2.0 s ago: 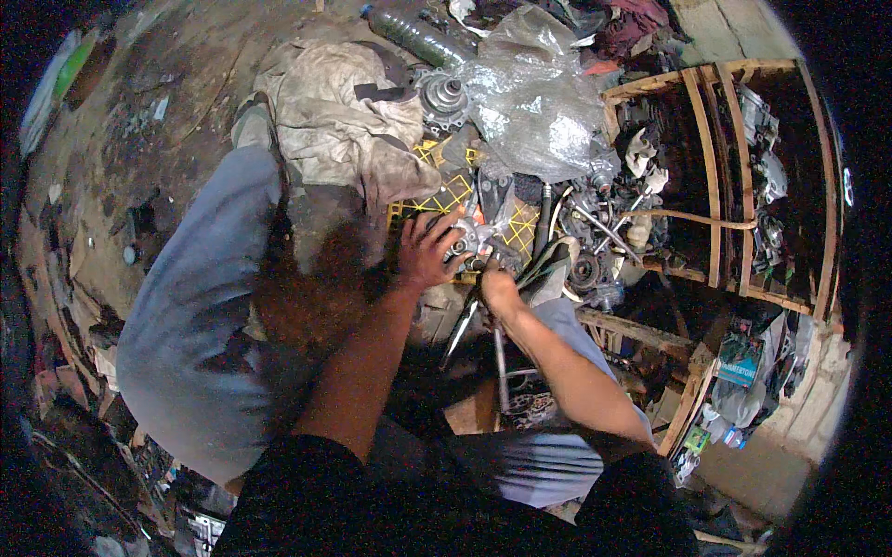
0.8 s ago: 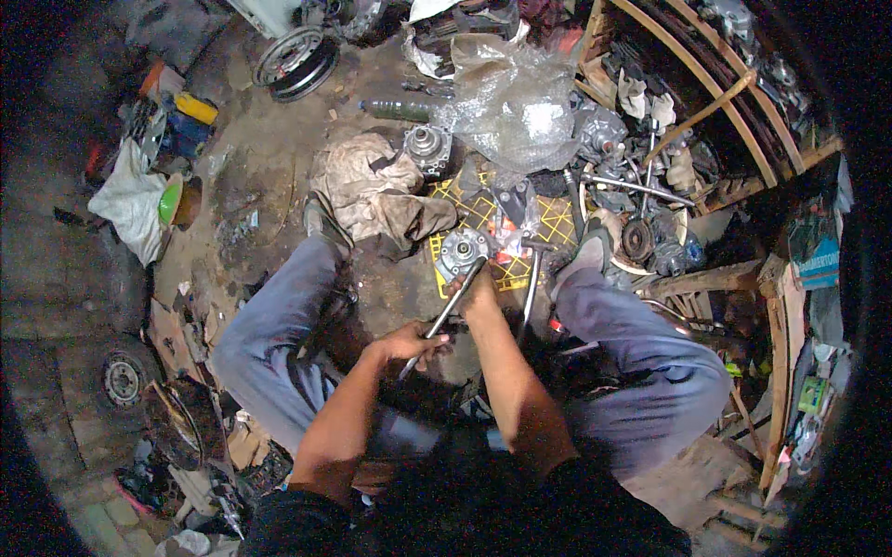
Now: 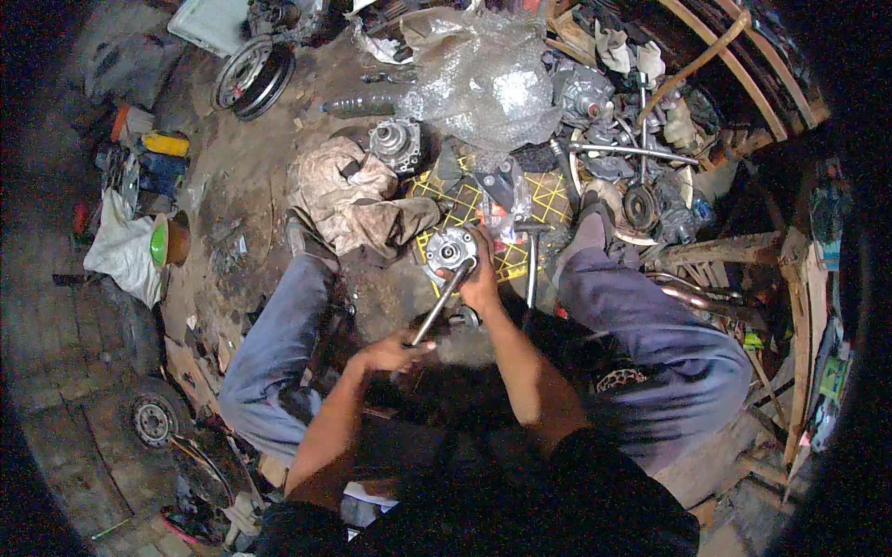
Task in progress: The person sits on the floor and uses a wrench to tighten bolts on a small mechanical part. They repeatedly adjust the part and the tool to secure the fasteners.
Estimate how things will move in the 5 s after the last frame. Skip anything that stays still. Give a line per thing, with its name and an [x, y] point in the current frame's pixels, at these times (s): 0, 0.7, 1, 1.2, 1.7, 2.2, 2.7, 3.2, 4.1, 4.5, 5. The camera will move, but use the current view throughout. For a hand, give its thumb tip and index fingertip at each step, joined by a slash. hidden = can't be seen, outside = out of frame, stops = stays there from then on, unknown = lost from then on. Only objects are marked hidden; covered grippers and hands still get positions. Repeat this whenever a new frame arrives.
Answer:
L-shaped steel socket wrench: [436, 312] [414, 216] [422, 216] [427, 216] [537, 213] [522, 205] [532, 215] [534, 235] [520, 323] [536, 316] [552, 265]
round aluminium housing with bearing and bolts: [450, 252] [453, 247] [456, 242] [456, 243] [461, 239] [478, 256] [478, 256] [433, 267] [438, 262] [450, 257] [451, 255]
left hand: [432, 348]/[423, 349] [394, 202]/[388, 183] [414, 183]/[398, 156] [419, 177]/[396, 158] [553, 210]/[553, 193] [502, 243]/[501, 223] [488, 238]/[498, 224] [473, 220]/[473, 220] [475, 221]/[472, 218] stops
right hand: [436, 275]/[469, 230] [434, 277]/[471, 231] [434, 276]/[470, 230] [434, 278]/[471, 232] [438, 277]/[468, 242] [484, 275]/[514, 235] [550, 212]/[532, 200] [558, 243]/[554, 224] [511, 357]/[516, 340] [524, 337]/[535, 335] [552, 278]/[576, 261]

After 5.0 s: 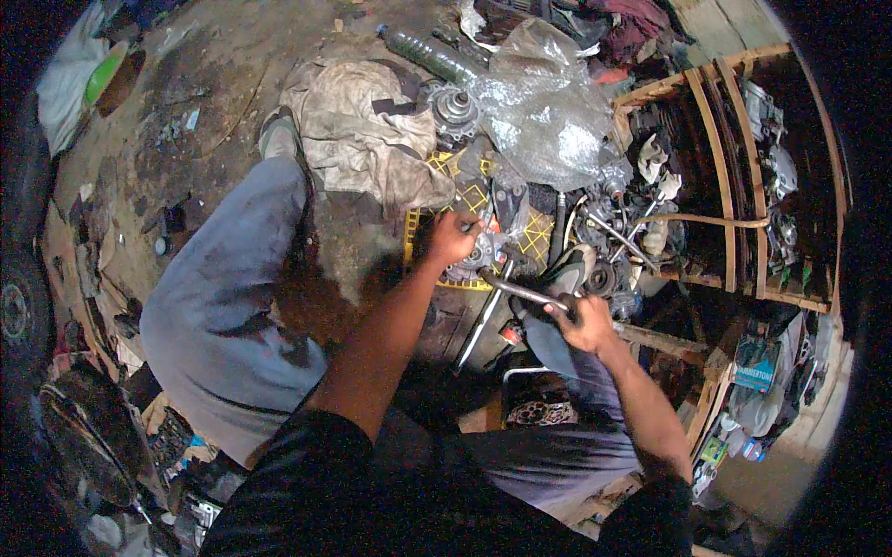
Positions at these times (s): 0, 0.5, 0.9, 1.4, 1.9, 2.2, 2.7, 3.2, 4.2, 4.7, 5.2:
L-shaped steel socket wrench: [546, 301] [556, 283] [556, 243] [537, 220] [552, 227] [565, 263] [544, 306] [513, 333] [451, 311] [480, 346] [543, 340]
left hand: [481, 224]/[474, 221] [484, 229]/[479, 224] [483, 230]/[478, 224] [486, 235]/[480, 230] [488, 235]/[484, 229] [488, 233]/[486, 228] [486, 232]/[480, 226] [481, 231]/[475, 226] [476, 231]/[476, 220] [469, 275]/[472, 256] [462, 239]/[454, 223]
right hand: [547, 313]/[563, 305] [560, 291]/[585, 283] [563, 256]/[576, 234] [545, 236]/[547, 209] [557, 247]/[572, 216] [569, 279]/[589, 261] [542, 318]/[569, 321] [506, 342]/[510, 345] [444, 303]/[443, 301] [491, 308]/[487, 310] [571, 301]/[553, 297]

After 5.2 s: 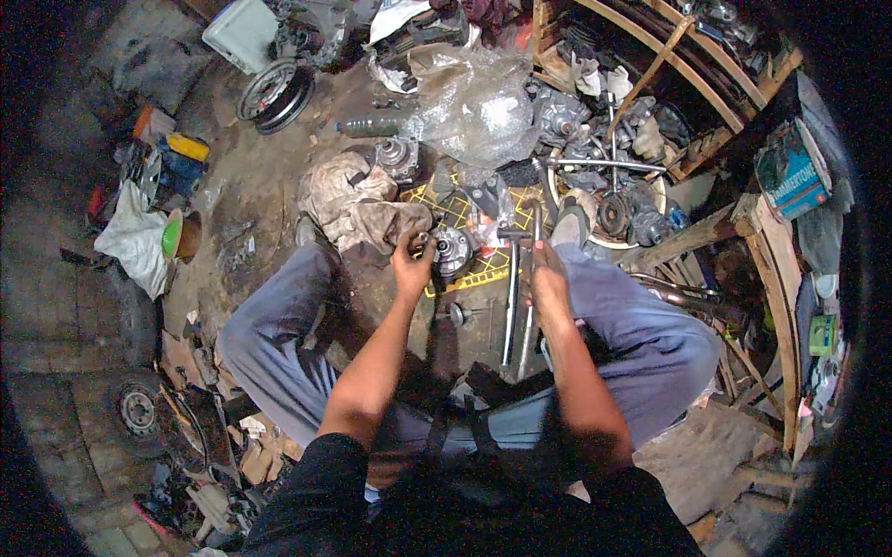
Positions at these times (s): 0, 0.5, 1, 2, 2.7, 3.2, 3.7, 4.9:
L-shaped steel socket wrench: [532, 292] [519, 291] [522, 295] [515, 298] [510, 297] [471, 308] [462, 329] [434, 308]
left hand: [434, 242]/[425, 234] [455, 268]/[453, 254] [458, 267]/[457, 254] [469, 266]/[459, 256] [471, 267]/[463, 256] [464, 267]/[460, 255] [467, 278]/[465, 284] [435, 319]/[435, 296]
right hand: [537, 243]/[522, 248] [522, 248]/[508, 252] [520, 250]/[510, 254] [500, 273]/[504, 277] [493, 283]/[502, 286] [464, 290]/[468, 296] [456, 296]/[455, 301] [464, 231]/[465, 235]

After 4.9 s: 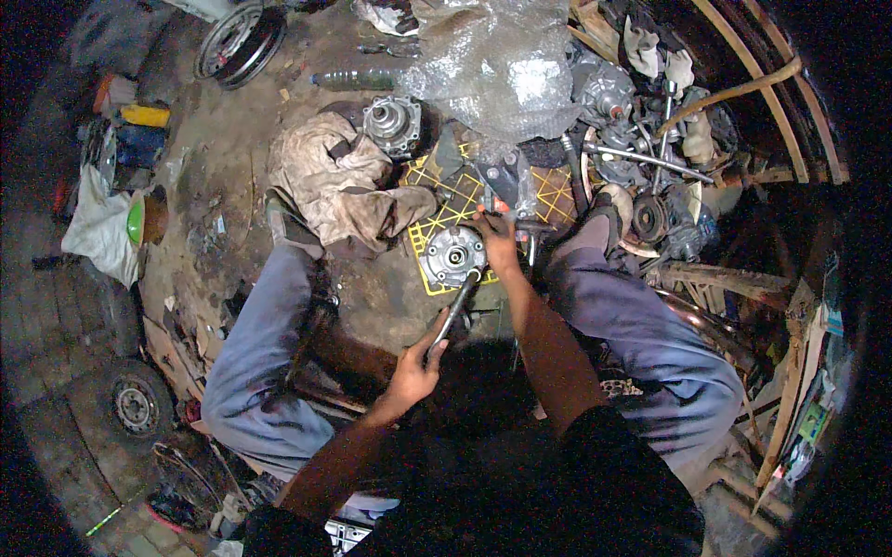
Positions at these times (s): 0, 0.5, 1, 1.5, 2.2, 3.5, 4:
L-shaped steel socket wrench: [445, 330] [394, 291] [422, 207] [415, 212] [405, 199] [571, 257] [546, 241]
left hand: [446, 344]/[446, 315] [404, 304]/[418, 289] [421, 217]/[459, 237] [420, 229]/[446, 233] [444, 201]/[408, 199] [478, 286]/[474, 277] [496, 254]/[481, 241]
right hand: [475, 216]/[475, 217] [474, 219]/[475, 221] [470, 223]/[482, 222] [465, 219]/[472, 220] [514, 263]/[509, 268] [554, 242]/[562, 226] [511, 256]/[528, 233]

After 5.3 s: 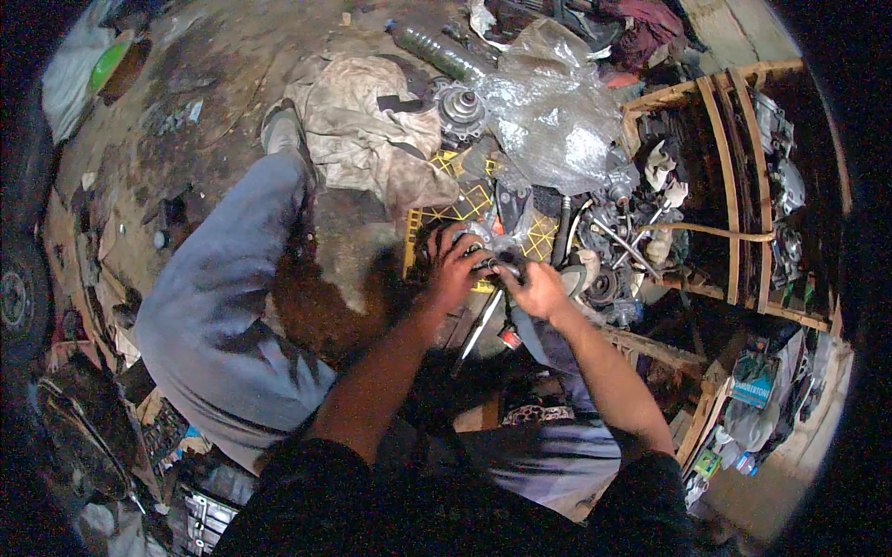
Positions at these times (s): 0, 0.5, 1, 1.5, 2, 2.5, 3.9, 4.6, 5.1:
L-shaped steel socket wrench: [537, 292] [466, 337] [505, 341] [576, 266] [542, 215] [557, 254] [570, 300] [575, 274] [566, 239]
right hand: [496, 274]/[519, 276] [498, 261]/[480, 280] [528, 261]/[525, 286] [523, 287]/[548, 276] [505, 284]/[528, 256] [498, 281]/[525, 268] [543, 282]/[553, 267] [530, 294]/[533, 274] [532, 274]/[534, 266]

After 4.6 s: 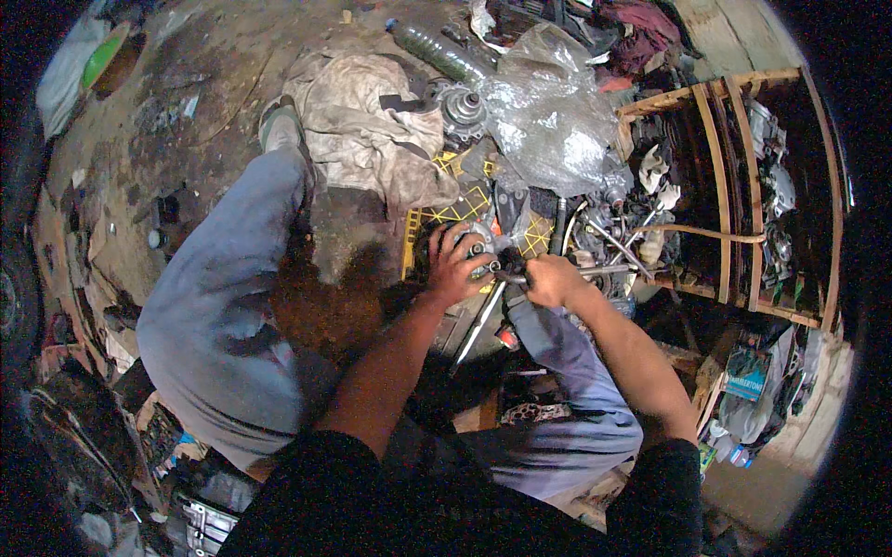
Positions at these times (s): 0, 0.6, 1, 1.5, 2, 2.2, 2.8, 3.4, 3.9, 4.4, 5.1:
L-shaped steel socket wrench: [574, 274] [567, 240] [554, 226] [554, 232] [556, 290] [550, 290] [527, 305] [477, 343] [463, 335] [447, 306] [509, 364]
left hand: [488, 278]/[490, 260] [490, 277]/[493, 262] [492, 277]/[493, 260] [495, 276]/[492, 257] [490, 279]/[493, 262] [486, 275]/[489, 259] [480, 277]/[492, 254] [464, 269]/[488, 253] [467, 267]/[492, 250] [459, 258]/[481, 236] [470, 265]/[472, 250]
right hand: [530, 294]/[534, 274] [533, 275]/[535, 266] [520, 261]/[524, 255] [524, 265]/[526, 252] [515, 292]/[527, 279] [511, 284]/[524, 275] [498, 285]/[507, 279] [477, 288]/[472, 294] [476, 275]/[469, 281] [471, 256]/[468, 274] [557, 314]/[548, 331]

